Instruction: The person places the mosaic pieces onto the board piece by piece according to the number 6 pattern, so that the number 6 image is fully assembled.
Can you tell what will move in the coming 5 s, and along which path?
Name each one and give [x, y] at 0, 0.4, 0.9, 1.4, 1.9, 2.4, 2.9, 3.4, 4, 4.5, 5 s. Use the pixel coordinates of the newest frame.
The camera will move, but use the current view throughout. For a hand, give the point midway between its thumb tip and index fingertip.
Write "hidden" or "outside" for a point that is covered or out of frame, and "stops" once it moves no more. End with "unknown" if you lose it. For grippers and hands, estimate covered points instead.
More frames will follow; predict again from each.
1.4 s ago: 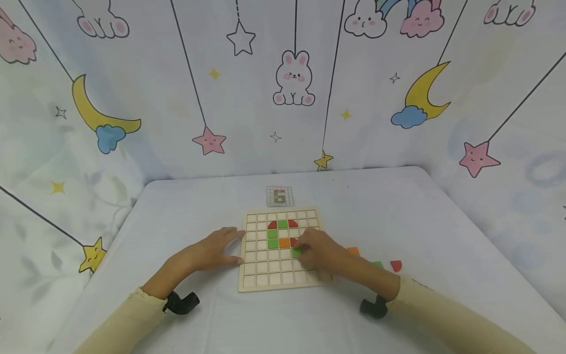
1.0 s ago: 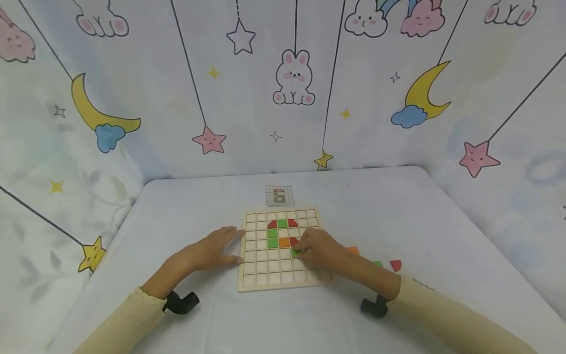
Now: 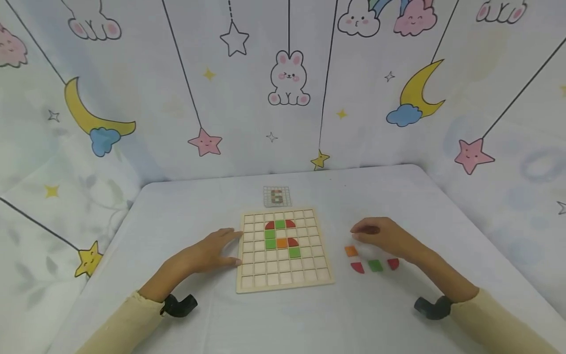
orange square tile: [351, 251] [351, 251] [351, 251] [344, 247] [311, 244] [280, 253] [270, 255] stops
right hand: [354, 237] [356, 249] [355, 253] [347, 248] [313, 245] [282, 255] [273, 257] [270, 258] [318, 240] [383, 250] [395, 265]

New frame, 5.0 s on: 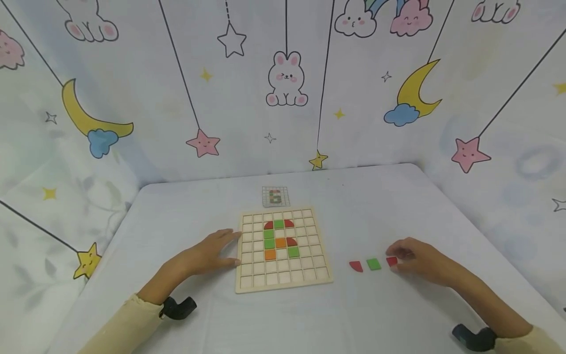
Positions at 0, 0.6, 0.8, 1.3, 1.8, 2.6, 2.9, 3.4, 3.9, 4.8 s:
red quarter-circle tile: [392, 262] [389, 257] [381, 251] [330, 252] [297, 263] stops
right hand: [393, 263] [390, 261] [380, 255] [330, 257] [296, 270] [294, 269] [293, 267] [337, 245] [372, 260] [371, 262]

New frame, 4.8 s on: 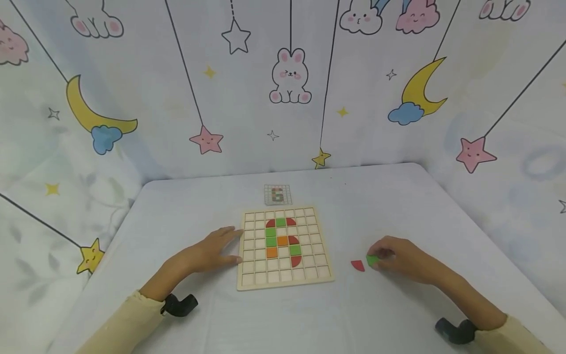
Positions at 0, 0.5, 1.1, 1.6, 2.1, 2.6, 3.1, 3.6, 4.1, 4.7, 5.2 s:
green square tile: [373, 261] [349, 247] [294, 257] [286, 262] stops
red quarter-circle tile: [358, 265] [358, 265] [358, 265] [358, 265] [358, 265] [358, 265] [358, 265] [358, 265] [357, 264] [343, 258] [304, 256]
right hand: [374, 262] [349, 250] [293, 260] [284, 268] [281, 267] [298, 254] [345, 250] [362, 265] [361, 268] [347, 262] [307, 261]

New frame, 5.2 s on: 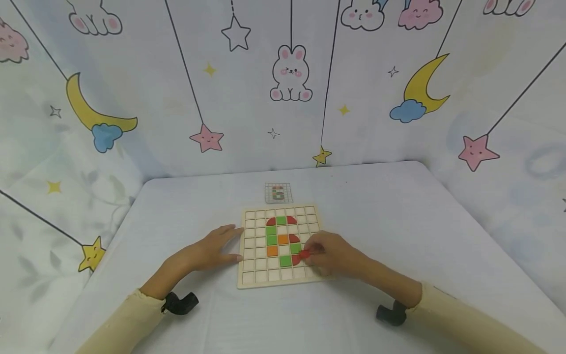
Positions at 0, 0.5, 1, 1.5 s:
red quarter-circle tile: [304, 255] [276, 263] stops
right hand: [307, 259] [279, 268] [274, 268] [272, 268]

